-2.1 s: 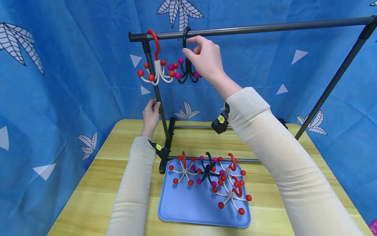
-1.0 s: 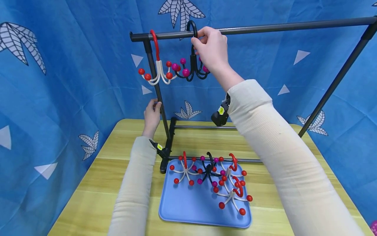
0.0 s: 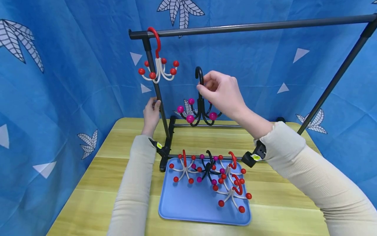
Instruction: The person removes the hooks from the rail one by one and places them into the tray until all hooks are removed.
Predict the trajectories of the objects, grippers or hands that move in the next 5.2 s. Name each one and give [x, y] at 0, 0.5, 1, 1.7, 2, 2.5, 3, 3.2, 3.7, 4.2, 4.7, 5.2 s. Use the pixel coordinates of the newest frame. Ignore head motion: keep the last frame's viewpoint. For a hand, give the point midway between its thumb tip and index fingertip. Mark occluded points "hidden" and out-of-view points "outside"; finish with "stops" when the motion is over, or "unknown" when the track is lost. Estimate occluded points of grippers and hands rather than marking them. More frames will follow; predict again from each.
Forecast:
black hook with magenta balls: [201, 107] [206, 139] [208, 162] [210, 182] [210, 183] [213, 186] [212, 186] [213, 186] [213, 186] [213, 191] [208, 192] [207, 192]
right hand: [201, 87] [205, 123] [208, 150] [210, 174] [212, 179] [213, 185] [212, 184] [212, 184] [211, 183] [211, 184] [213, 190] [214, 192]

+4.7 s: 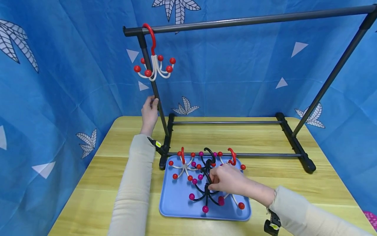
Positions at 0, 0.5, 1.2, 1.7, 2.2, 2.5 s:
right hand: [212, 187] [213, 189] [210, 165] [191, 115] [174, 74] [166, 55]

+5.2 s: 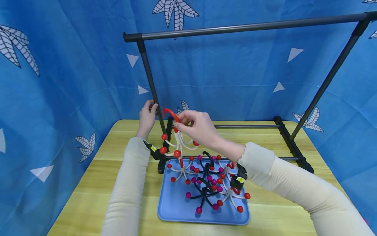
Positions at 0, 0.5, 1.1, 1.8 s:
white hook with red top and red balls: [178, 138] [180, 166] [177, 181] [178, 185]
right hand: [177, 124] [178, 153] [176, 172] [180, 181]

